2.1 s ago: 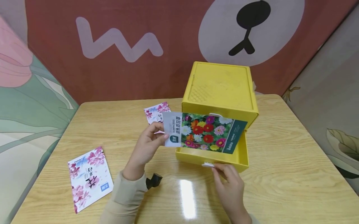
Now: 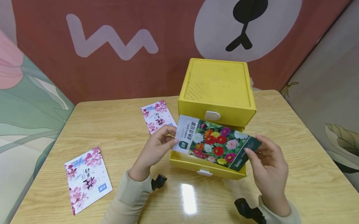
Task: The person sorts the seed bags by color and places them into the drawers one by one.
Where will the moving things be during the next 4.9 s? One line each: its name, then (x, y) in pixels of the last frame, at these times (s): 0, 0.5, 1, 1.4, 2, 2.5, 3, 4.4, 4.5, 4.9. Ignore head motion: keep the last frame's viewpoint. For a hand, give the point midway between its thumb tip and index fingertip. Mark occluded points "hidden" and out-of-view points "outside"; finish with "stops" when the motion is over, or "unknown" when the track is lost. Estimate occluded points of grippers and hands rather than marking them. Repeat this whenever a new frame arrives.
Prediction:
green seed packet with colorful flowers: (215, 142) (212, 146) (211, 150) (210, 152) (209, 150) (207, 148) (207, 149) (205, 152) stops
left hand: (180, 137) (181, 132) (184, 134) (185, 137) (194, 134) (197, 133) (197, 137) (202, 139) (202, 140) (201, 146)
right hand: (254, 142) (250, 144) (246, 149) (236, 147) (228, 142) (222, 142) (219, 143) (223, 155) (222, 158) (220, 164)

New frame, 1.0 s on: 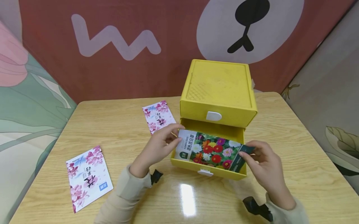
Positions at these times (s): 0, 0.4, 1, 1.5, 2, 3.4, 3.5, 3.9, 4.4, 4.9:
green seed packet with colorful flowers: (212, 151) (211, 152) (210, 150) (208, 148) (207, 149) (205, 153) (205, 154) (203, 155) stops
left hand: (185, 135) (186, 137) (195, 134) (198, 134) (198, 137) (203, 140) (202, 141) (201, 146) (188, 140) (175, 133)
right hand: (246, 150) (236, 148) (228, 143) (222, 142) (220, 144) (223, 156) (223, 158) (220, 165) (219, 173) (220, 182)

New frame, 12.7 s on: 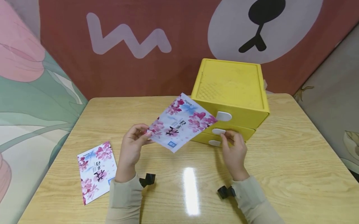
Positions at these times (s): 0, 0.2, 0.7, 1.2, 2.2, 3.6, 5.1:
white seed packet with pink blossoms: (181, 123) (181, 123) (187, 125) (189, 125) (193, 127) (205, 127) (212, 133)
yellow drawer with white handle: (215, 142) (215, 142) (215, 142) (214, 141) (214, 145) (214, 150) (214, 157)
left hand: (151, 131) (151, 130) (157, 131) (160, 130) (164, 127) (175, 123) (185, 126)
right hand: (226, 135) (226, 136) (220, 140) (218, 141) (218, 147) (216, 159) (217, 171)

